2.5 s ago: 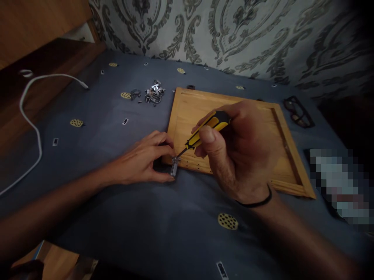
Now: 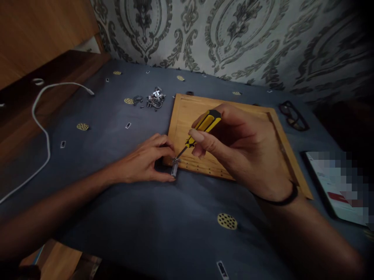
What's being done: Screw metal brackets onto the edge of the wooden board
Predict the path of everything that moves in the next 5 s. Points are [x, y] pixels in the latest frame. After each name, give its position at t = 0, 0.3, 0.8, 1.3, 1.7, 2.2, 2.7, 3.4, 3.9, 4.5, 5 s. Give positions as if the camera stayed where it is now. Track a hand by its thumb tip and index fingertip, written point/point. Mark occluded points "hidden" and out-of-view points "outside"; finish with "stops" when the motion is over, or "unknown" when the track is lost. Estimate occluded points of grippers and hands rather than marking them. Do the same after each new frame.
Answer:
yellow and black screwdriver: [200, 131] [201, 130] [204, 129] [201, 133] [197, 133] [202, 132] [203, 132] [205, 124] [206, 123] [226, 114] [210, 127]
right hand: [184, 140]/[199, 137] [187, 136]/[200, 137] [189, 131]/[204, 135] [186, 144]/[200, 139] [182, 142]/[195, 139] [186, 135]/[196, 125] [187, 141]/[200, 133] [201, 129]/[195, 114] [200, 130]/[196, 112] [211, 112]/[216, 116] [194, 128]/[207, 134]

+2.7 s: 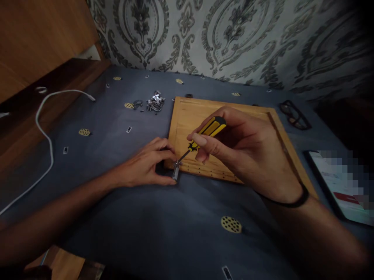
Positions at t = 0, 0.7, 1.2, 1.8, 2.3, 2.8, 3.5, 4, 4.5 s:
yellow and black screwdriver: [202, 136] [204, 127] [205, 127] [224, 117] [209, 130] [206, 133] [206, 131] [206, 133] [223, 126]
right hand: [186, 145]/[199, 137] [199, 132]/[193, 118] [199, 134]/[194, 116] [210, 116]/[214, 120] [193, 132]/[206, 137] [191, 140]/[198, 137] [194, 141]/[196, 131] [192, 142]/[196, 137] [202, 126]/[221, 135]

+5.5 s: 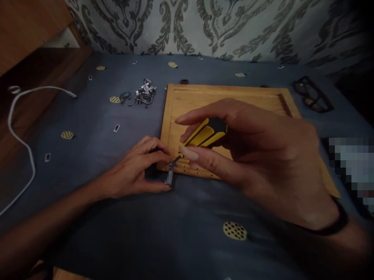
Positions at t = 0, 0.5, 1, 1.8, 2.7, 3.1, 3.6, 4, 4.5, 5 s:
yellow and black screwdriver: [198, 138] [210, 136] [212, 131] [200, 139] [209, 133] [199, 137] [257, 117] [212, 132] [196, 137] [234, 122]
right hand: [175, 152]/[180, 129] [177, 145]/[221, 155] [179, 137]/[219, 148] [185, 158]/[181, 146] [173, 141]/[205, 144] [177, 155]/[186, 143] [196, 123]/[253, 132] [176, 132]/[204, 146] [175, 158]/[188, 149] [180, 134]/[217, 140]

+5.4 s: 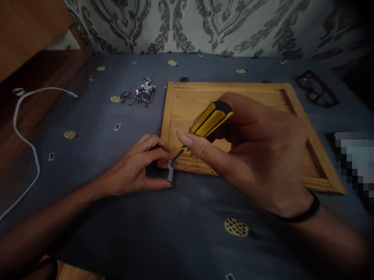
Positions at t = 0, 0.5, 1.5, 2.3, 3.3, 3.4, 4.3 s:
yellow and black screwdriver: [202, 127] [194, 134] [194, 133] [205, 126] [198, 134] [203, 130] [199, 131]
right hand: [170, 140]/[207, 143] [172, 139]/[195, 146] [175, 152]/[182, 148] [171, 140]/[205, 149] [174, 140]/[197, 146] [173, 137]/[196, 143] [171, 143]/[188, 136]

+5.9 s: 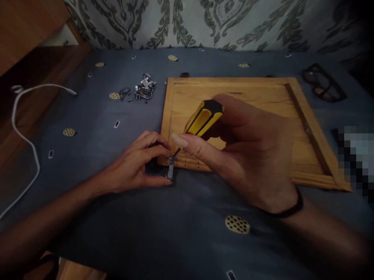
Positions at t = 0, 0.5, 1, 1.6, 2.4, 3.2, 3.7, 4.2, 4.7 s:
yellow and black screwdriver: [198, 125] [190, 132] [200, 124] [192, 130] [231, 111] [197, 124] [194, 128] [196, 125] [194, 128]
right hand: [164, 140]/[202, 141] [161, 146]/[200, 153] [170, 140]/[200, 148] [167, 141]/[189, 151] [179, 123]/[210, 139] [166, 138]/[199, 147] [163, 145]/[181, 139] [171, 148]/[204, 149] [169, 140]/[196, 141]

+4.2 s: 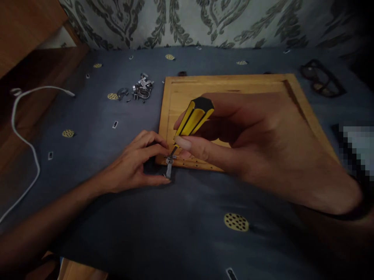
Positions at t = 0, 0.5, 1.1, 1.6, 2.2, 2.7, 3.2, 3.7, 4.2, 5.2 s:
yellow and black screwdriver: [190, 123] [188, 126] [228, 95] [192, 118] [184, 125] [212, 106] [190, 124] [184, 133] [186, 134] [192, 124]
right hand: [165, 146]/[199, 146] [164, 139]/[191, 139] [175, 118]/[208, 128] [165, 136]/[199, 139] [167, 150]/[183, 150] [171, 125]/[208, 136] [166, 137]/[212, 145] [158, 145]/[204, 149] [161, 162]/[174, 162] [162, 135]/[188, 142]

